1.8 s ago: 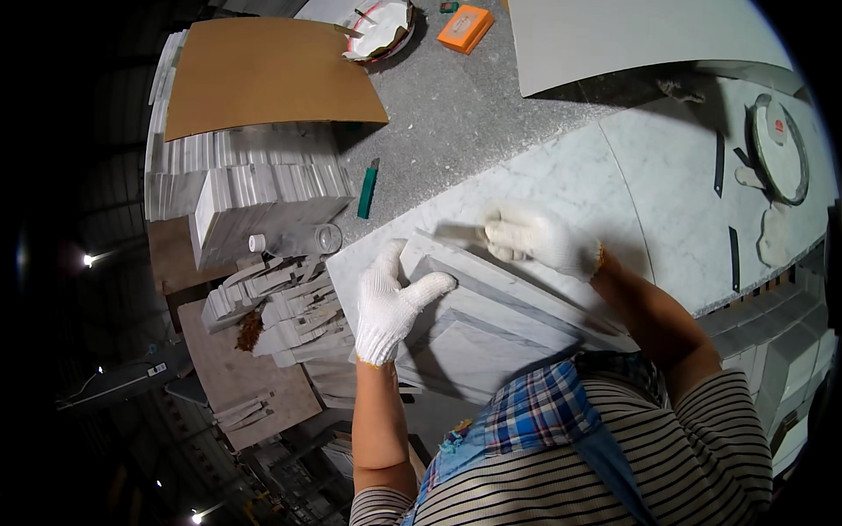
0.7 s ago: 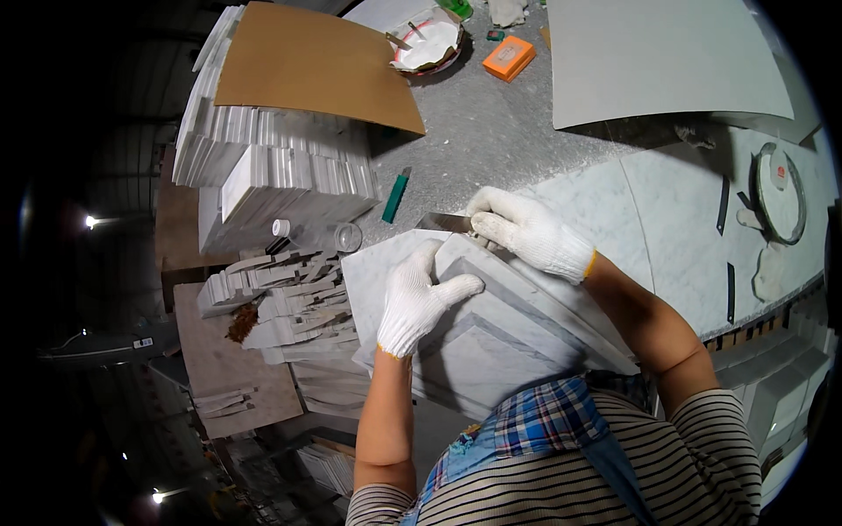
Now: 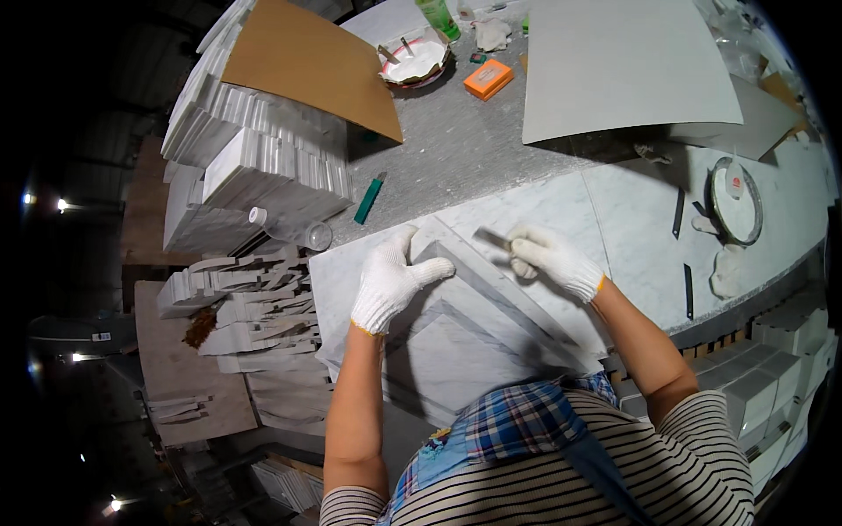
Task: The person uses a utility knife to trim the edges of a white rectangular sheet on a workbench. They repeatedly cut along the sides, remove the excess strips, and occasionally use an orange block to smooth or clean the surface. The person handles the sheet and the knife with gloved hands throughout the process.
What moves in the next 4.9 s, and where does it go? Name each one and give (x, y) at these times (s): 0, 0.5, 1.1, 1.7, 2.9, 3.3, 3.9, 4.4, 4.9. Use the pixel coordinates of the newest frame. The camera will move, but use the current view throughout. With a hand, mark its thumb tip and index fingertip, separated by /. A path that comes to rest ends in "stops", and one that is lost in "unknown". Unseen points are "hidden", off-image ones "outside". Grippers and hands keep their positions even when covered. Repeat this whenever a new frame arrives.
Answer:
square marble tile with gray inlay: (450, 352) (454, 354) (442, 320) (444, 341) (423, 351) (437, 354) (440, 360) stops
metal scraper blade: (497, 241) (564, 244) hidden hidden (559, 250) stops
orange sanding block: (488, 79) (488, 79) (488, 79) (488, 79) (451, 129) (494, 236) (458, 208) (433, 197) (412, 222)
left hand: (441, 265)/(422, 241) (455, 259)/(432, 238) (479, 231)/(455, 212) (472, 240)/(450, 219) (461, 264)/(431, 248) (460, 258)/(431, 238) (461, 256)/(433, 235) (462, 254)/(431, 233) (462, 259)/(407, 246)
right hand: (512, 241)/(506, 252) (580, 262)/(578, 248) (539, 227)/(541, 211) (512, 199)/(503, 186) (470, 127)/(452, 95) (486, 231)/(479, 193) (453, 198)/(455, 167) (432, 182)/(436, 150) (411, 230)/(425, 191)

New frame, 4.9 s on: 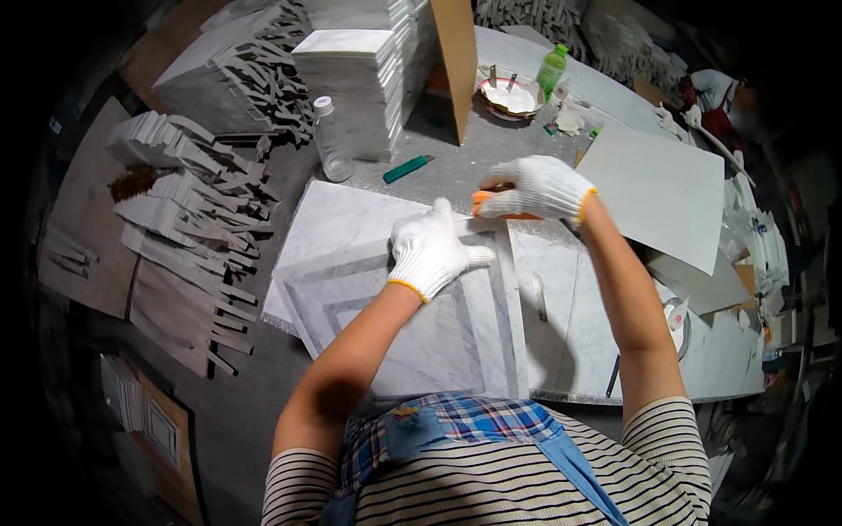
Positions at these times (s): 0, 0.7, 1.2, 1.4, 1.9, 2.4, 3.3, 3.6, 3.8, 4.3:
square marble tile with gray inlay: (413, 337) (411, 336) (413, 335) (404, 338) (418, 340) (412, 337) (418, 335) (402, 327) (393, 326) (402, 342)
orange sanding block: (504, 206) (501, 208) (515, 208) (532, 225) stops
left hand: (487, 260)/(439, 224) (487, 261)/(441, 215) (493, 260)/(448, 221) (490, 256)/(447, 224) (383, 287)/(334, 263) (355, 375)/(344, 357) (327, 341)/(327, 325) (296, 295)/(294, 273) (296, 274)/(296, 254) (317, 261)/(323, 240)
right hand: (481, 213)/(492, 193) (475, 218)/(499, 204) (506, 214)/(520, 200) (519, 208)/(528, 194) (505, 195)/(495, 189) (499, 200)/(496, 184) (572, 257)/(561, 254) (574, 328)/(563, 321) (536, 364)/(526, 365) (493, 399)/(498, 386)

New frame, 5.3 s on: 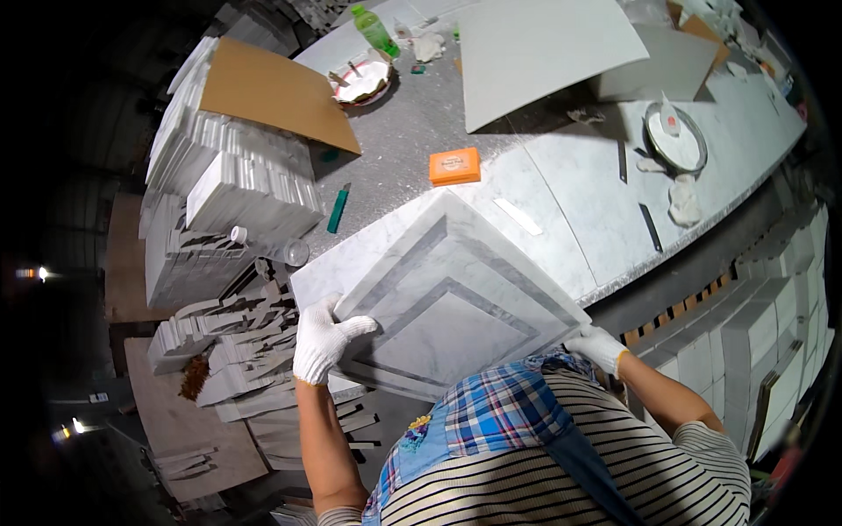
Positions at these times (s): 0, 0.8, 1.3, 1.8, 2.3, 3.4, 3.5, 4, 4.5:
square marble tile with gray inlay: (445, 337) (436, 338) (430, 335) (440, 336) (447, 327) (443, 329) (441, 328) (464, 330) (460, 329)
left hand: (372, 323)/(359, 310) (438, 263)/(397, 221) (463, 228)/(449, 205) (455, 215)/(455, 196) (443, 193)/(442, 180) (440, 193)/(445, 185) (441, 195)/(444, 185) (431, 194)/(436, 188) (427, 193)/(434, 189)
right hand: (569, 343)/(569, 333) (443, 218)/(447, 174) (453, 171)/(449, 163) (497, 188)/(483, 197) (500, 243)/(498, 222) (517, 230)/(506, 224) (524, 222)/(509, 221) (604, 208)/(602, 198) (656, 242)/(665, 233)

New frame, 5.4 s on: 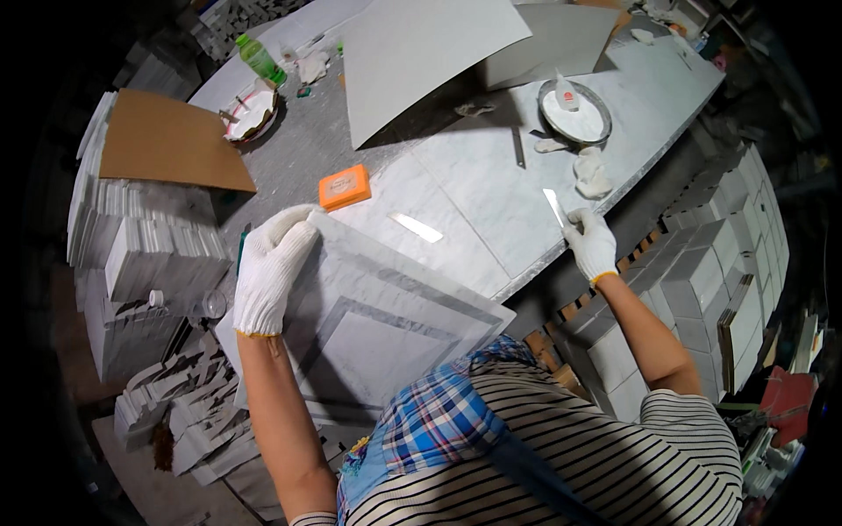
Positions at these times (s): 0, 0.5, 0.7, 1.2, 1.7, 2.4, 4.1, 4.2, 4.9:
square marble tile with gray inlay: (374, 358) (370, 360) (372, 357) (373, 358) (362, 355) (351, 368) stops
narrow dark metal blade: (556, 210) (571, 120) (571, 127) (564, 123) (556, 109) (326, 201) (299, 220) (299, 220) (286, 203)
right hand: (566, 228)/(573, 219) (583, 135)/(580, 130) (581, 126)/(578, 127) (571, 122)/(573, 129) (572, 113)/(567, 115) (382, 180)/(377, 182) (369, 202)/(370, 185) (369, 203)/(370, 185) (382, 173)/(381, 164)

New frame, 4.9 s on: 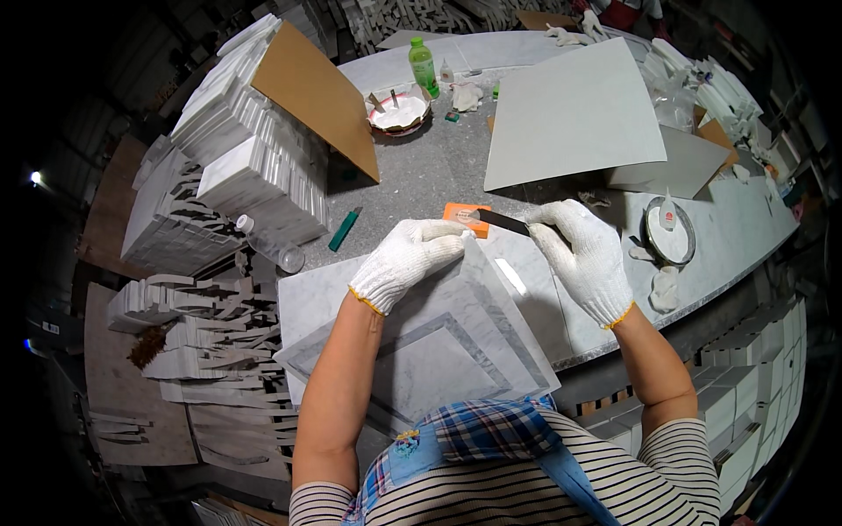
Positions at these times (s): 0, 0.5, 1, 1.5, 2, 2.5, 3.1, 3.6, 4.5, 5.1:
square marble tile with gray inlay: (426, 371) (427, 373) (427, 373) (428, 372) (428, 372) (428, 371) (438, 367) (452, 364) (424, 374) (417, 378)
narrow dark metal blade: (504, 222) (494, 221) (485, 222) (483, 228) (483, 228) (548, 204) (569, 283) stops
small white glue bottle: (667, 214) (667, 214) (667, 214) (667, 214) (667, 214) (667, 214) (667, 214) (669, 213) (593, 207) (515, 234)
right hand: (538, 229)/(538, 221) (521, 227)/(508, 210) (515, 222)/(500, 206) (516, 230)/(499, 216) (511, 228)/(492, 214) (569, 219)/(558, 215) (585, 283)/(588, 279) (665, 212)/(671, 211) (597, 218)/(592, 199) (531, 237)/(530, 216)

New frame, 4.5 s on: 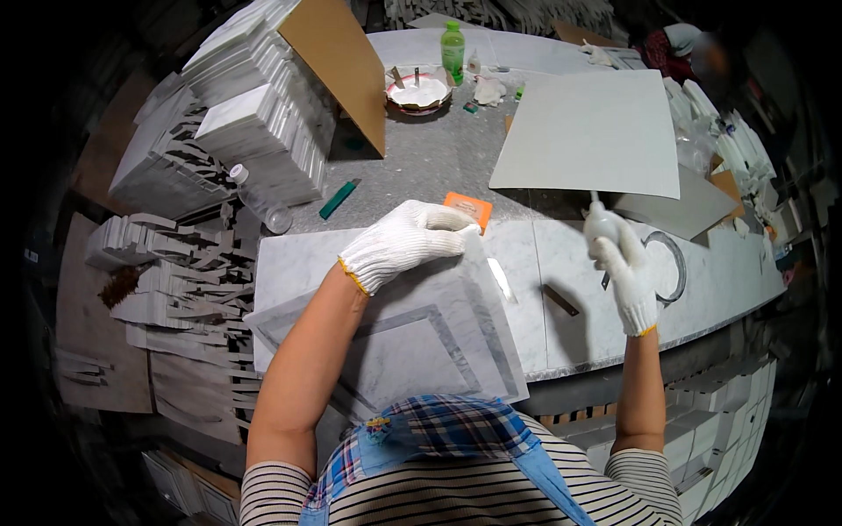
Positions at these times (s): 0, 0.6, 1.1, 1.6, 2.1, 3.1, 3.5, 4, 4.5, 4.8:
square marble tile with gray inlay: (399, 364) (391, 366) (390, 366) (392, 367) (396, 364) (427, 365) (428, 362) (410, 360) (410, 359) (423, 365)
narrow dark metal blade: (560, 300) (560, 300) (560, 300) (560, 300) (560, 300) (560, 300) (553, 308) (563, 341) (569, 342) (612, 303)
small white glue bottle: (601, 227) (519, 239) (519, 237) (528, 235) (614, 229) (660, 246) stops
left hand: (463, 250)/(470, 233) (470, 249)/(470, 235) (470, 249)/(472, 234) (470, 248)/(472, 235) (466, 248)/(466, 215) (454, 266)/(455, 226) (460, 263)/(459, 224) (460, 263)/(462, 219) (458, 261)/(461, 222) (448, 258)/(455, 224)
right hand: (601, 239)/(599, 218) (536, 244)/(537, 223) (532, 242)/(538, 222) (540, 238)/(542, 221) (614, 238)/(615, 228) (650, 265)/(652, 260) (561, 324)/(564, 318) (570, 358)/(575, 352) (563, 360)/(570, 354) (610, 322)/(611, 319)

